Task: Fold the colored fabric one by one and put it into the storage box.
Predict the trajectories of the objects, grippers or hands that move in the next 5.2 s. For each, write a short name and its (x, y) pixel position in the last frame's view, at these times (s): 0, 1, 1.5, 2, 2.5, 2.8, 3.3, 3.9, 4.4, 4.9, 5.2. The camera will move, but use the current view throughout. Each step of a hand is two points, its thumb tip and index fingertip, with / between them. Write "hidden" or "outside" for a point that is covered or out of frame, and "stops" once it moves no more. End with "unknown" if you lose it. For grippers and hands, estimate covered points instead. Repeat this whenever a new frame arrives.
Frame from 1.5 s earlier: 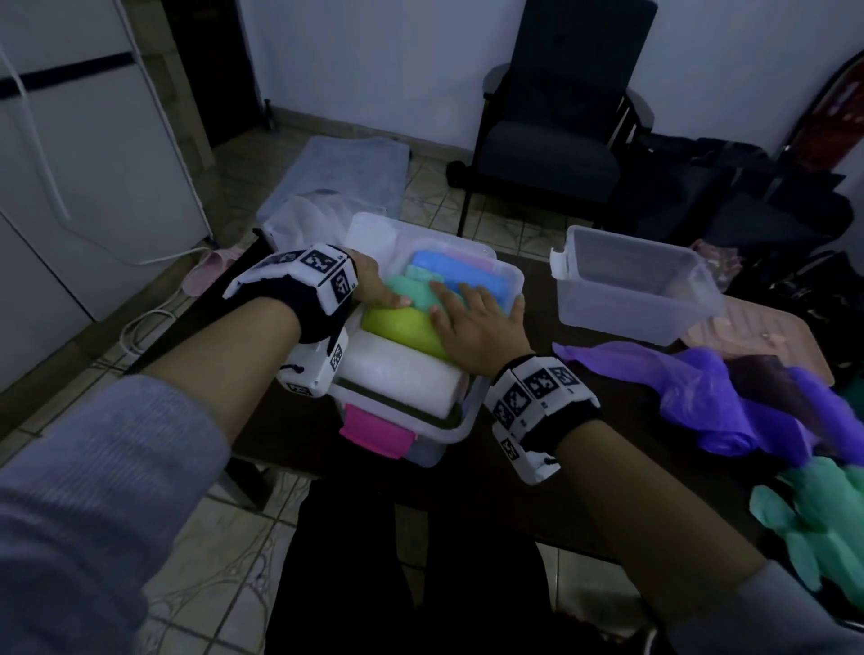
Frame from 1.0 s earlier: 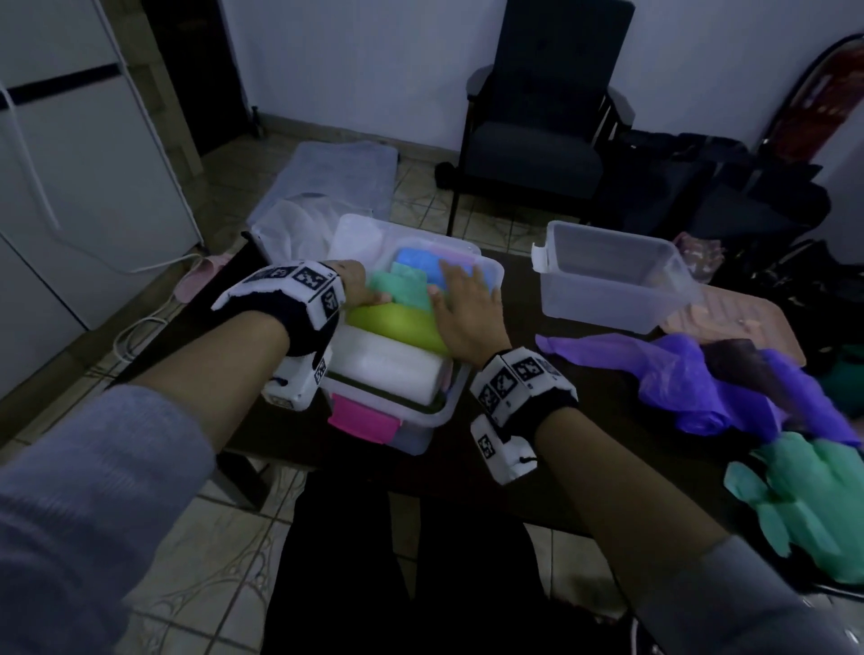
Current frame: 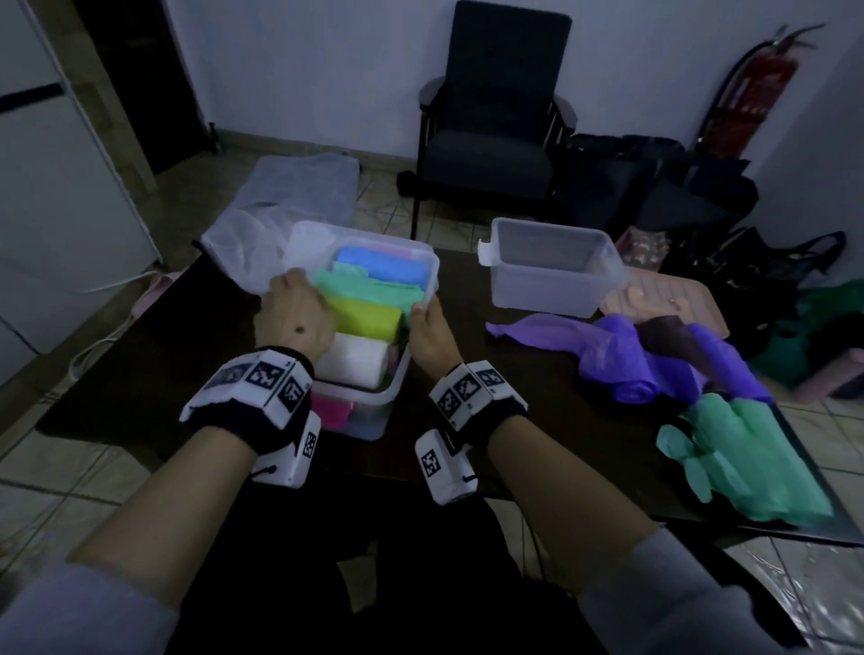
small clear storage box: (553, 267) (555, 258) (533, 261) (541, 270) stops
light purple fabric: (618, 357) (618, 357) (618, 357) (613, 338) (594, 349) (654, 296) (599, 363) (602, 374) (632, 369) (652, 354) (655, 358)
left hand: (318, 292)/(306, 277) (515, 392)/(477, 352) (517, 392)/(478, 353) (517, 393)/(478, 352) (507, 353)/(486, 328) (563, 290)/(583, 345) (573, 365)/(575, 369) (568, 333)/(557, 351) (624, 328)/(592, 323) (637, 287)/(618, 285) (647, 263)/(632, 263)
right hand: (416, 300)/(419, 292) (606, 268)/(624, 273) (586, 270)/(582, 273) (609, 356)/(638, 350) (583, 389)/(600, 370) (636, 339)/(647, 308) (601, 433)/(579, 386) (594, 442)/(591, 405) (572, 459)/(573, 419) (584, 472)/(578, 426) (580, 489)/(570, 432)

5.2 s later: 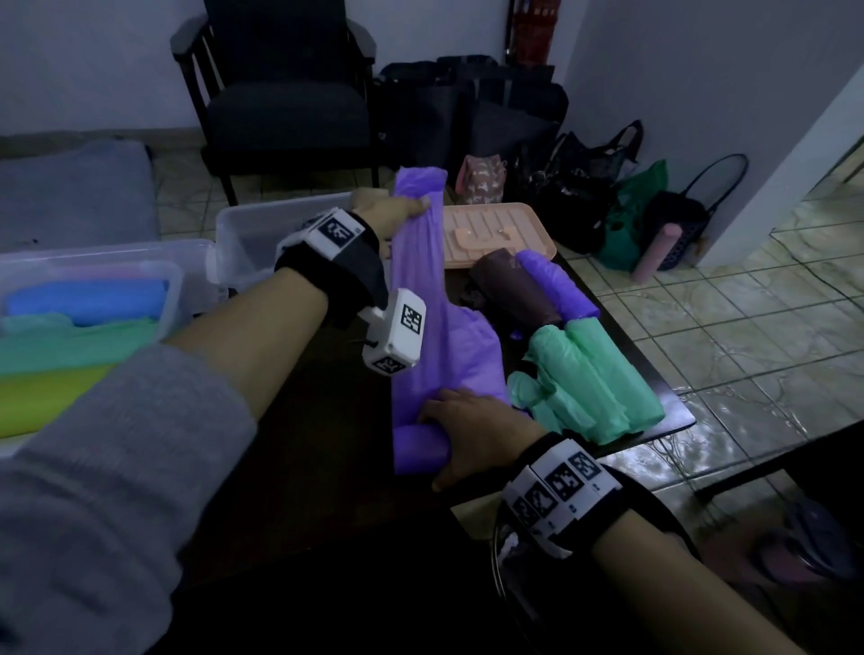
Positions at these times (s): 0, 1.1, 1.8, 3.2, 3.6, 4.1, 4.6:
light purple fabric: (439, 338) (444, 370) (438, 373) (430, 361) (421, 367) (418, 378) (415, 365)
left hand: (437, 205)/(423, 208) (443, 384)/(440, 339) (434, 389)/(440, 344) (400, 412)/(415, 373) (401, 432)/(415, 385) (405, 411)/(415, 378) (404, 402)/(412, 351)
right hand: (434, 488)/(416, 421) (435, 477)/(421, 424) (415, 487)/(413, 425) (425, 434)/(427, 372) (428, 433)/(434, 384) (420, 412)/(429, 383) (423, 378)/(427, 372)

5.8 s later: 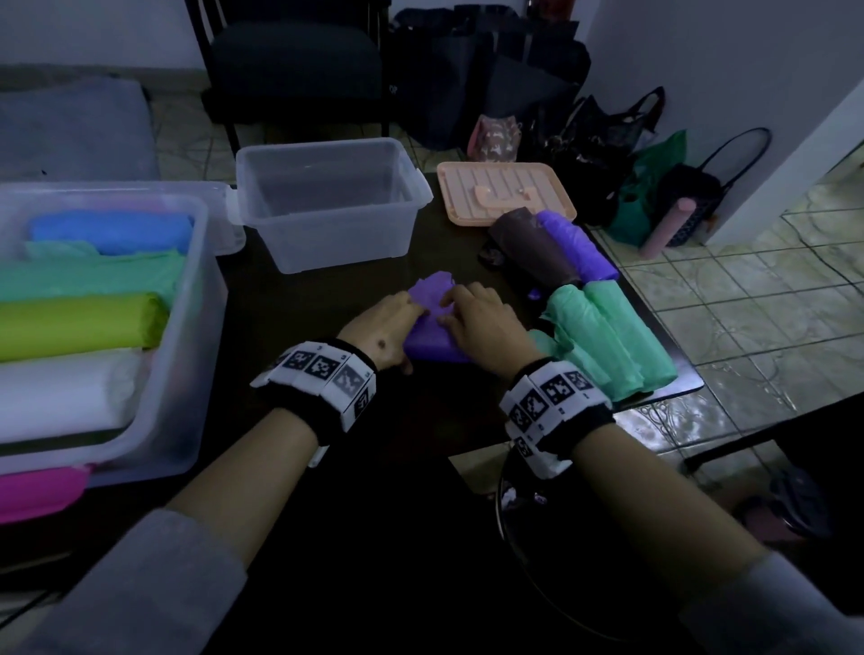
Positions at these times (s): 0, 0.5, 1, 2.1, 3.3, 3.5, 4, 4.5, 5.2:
small clear storage box: (331, 203) (331, 203) (331, 203) (333, 192) (337, 232) (333, 225) (328, 230) stops
light purple fabric: (432, 324) (423, 324) (440, 338) (408, 321) (287, 281) (318, 274) stops
mint green fabric: (583, 340) (583, 340) (583, 340) (583, 340) (583, 340) (583, 340) (583, 340) (583, 340) (555, 348)
left hand: (410, 370)/(427, 318) (404, 350)/(416, 307) (399, 332)/(416, 308) (305, 237)/(300, 232) (301, 302)/(308, 292) (303, 287)/(299, 279) (300, 244)/(287, 246) (333, 253)/(323, 274) (449, 393)/(421, 341)
right hand: (438, 317)/(442, 304) (426, 357)/(429, 324) (428, 348)/(435, 288) (412, 348)/(415, 312) (315, 270)/(313, 249) (385, 217)/(360, 188) (423, 226)/(404, 228) (451, 241)/(453, 229) (559, 327)/(578, 326)

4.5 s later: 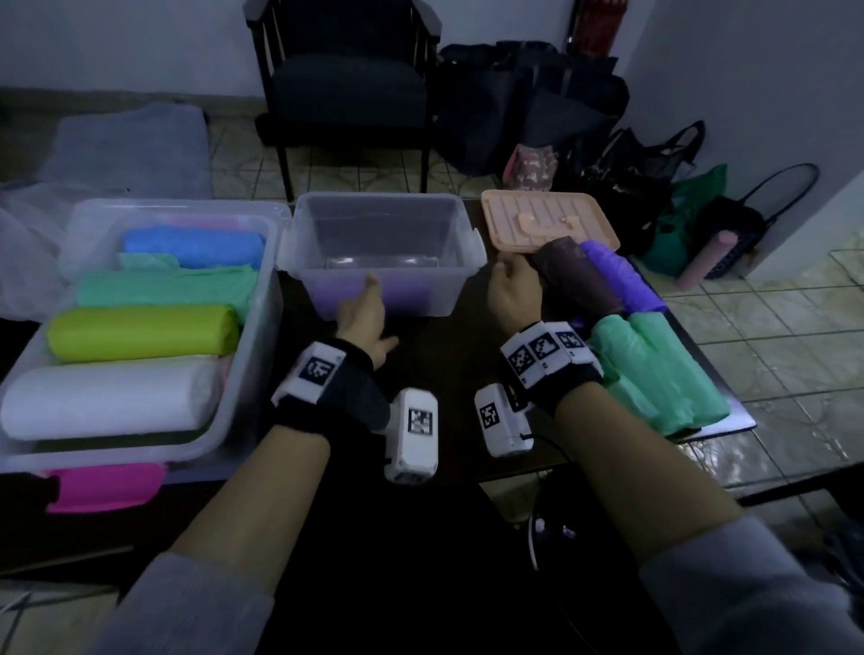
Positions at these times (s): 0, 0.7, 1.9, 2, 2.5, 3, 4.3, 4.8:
mint green fabric: (632, 371) (608, 380) (530, 407) (532, 408) (545, 384) (542, 376) (574, 317) (574, 313)
left hand: (387, 275)/(373, 293) (491, 416)/(463, 363) (499, 379)/(472, 345) (501, 382)/(488, 358) (524, 341)/(505, 319) (517, 339)/(478, 313) (545, 248)/(529, 241) (549, 195)/(533, 193)
right hand: (498, 268)/(499, 256) (603, 356)/(621, 356) (543, 402)/(516, 363) (541, 412)/(519, 370) (527, 450)/(509, 397) (512, 453)/(499, 395) (497, 450)/(491, 395) (497, 454)/(500, 400)

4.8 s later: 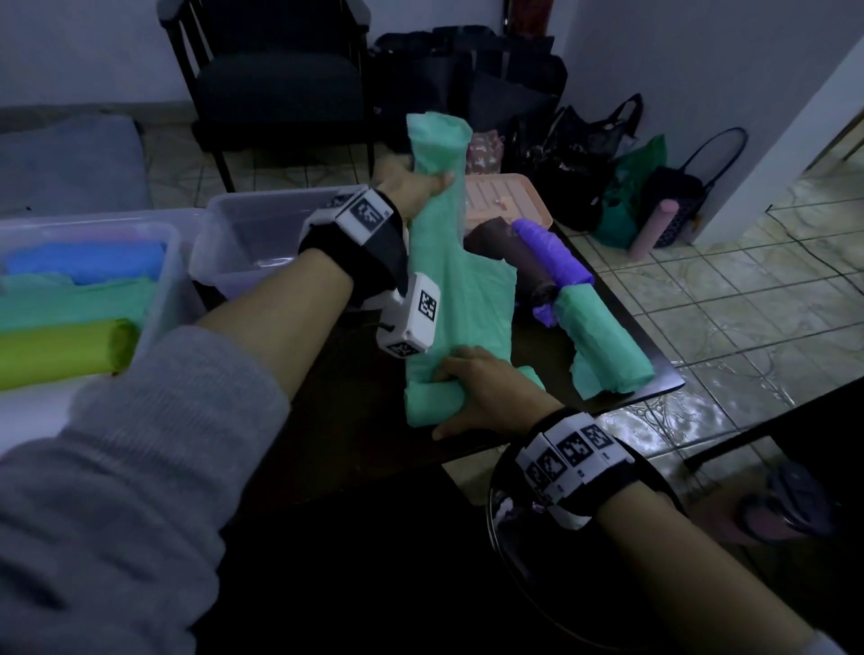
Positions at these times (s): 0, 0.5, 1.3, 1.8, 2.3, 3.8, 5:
mint green fabric: (456, 290) (452, 336) (452, 332) (445, 336) (453, 344) (443, 358) (437, 365)
left hand: (455, 176)/(443, 175) (460, 313)/(460, 300) (439, 361)/(455, 329) (450, 359)/(446, 352) (435, 398)/(443, 372) (424, 399)/(438, 355) (408, 397)/(424, 357)
right hand: (432, 440)/(436, 386) (431, 430)/(433, 377) (436, 436)/(432, 379) (436, 417)/(442, 377) (462, 418)/(469, 366) (443, 379)/(444, 353) (426, 406)/(435, 355)

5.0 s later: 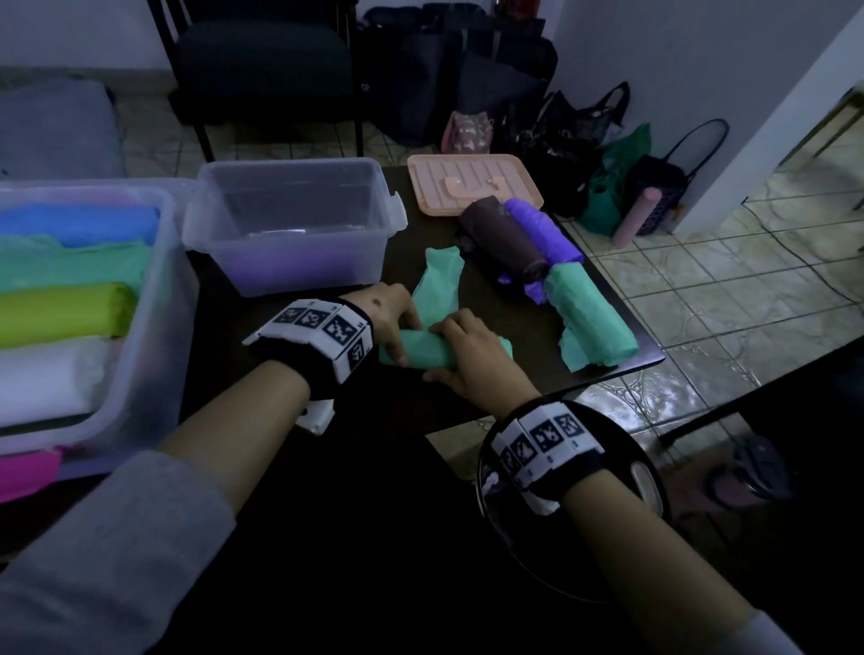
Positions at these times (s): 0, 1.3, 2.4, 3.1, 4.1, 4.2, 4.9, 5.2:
mint green fabric: (432, 338) (426, 344) (422, 330) (435, 338) (413, 336) (408, 338) (277, 220) (260, 231)
left hand: (405, 367)/(419, 330) (399, 363)/(414, 333) (398, 347)/(409, 320) (397, 334)/(415, 301) (251, 235)/(249, 245) (260, 242)/(255, 240) (265, 296)/(268, 279) (265, 305)/(269, 289)
right hand: (422, 376)/(431, 328) (417, 366)/(424, 329) (423, 352)/(421, 320) (419, 324)/(428, 326) (404, 354)/(413, 308) (403, 358)/(410, 313) (282, 241)/(288, 202) (273, 243)/(281, 212)

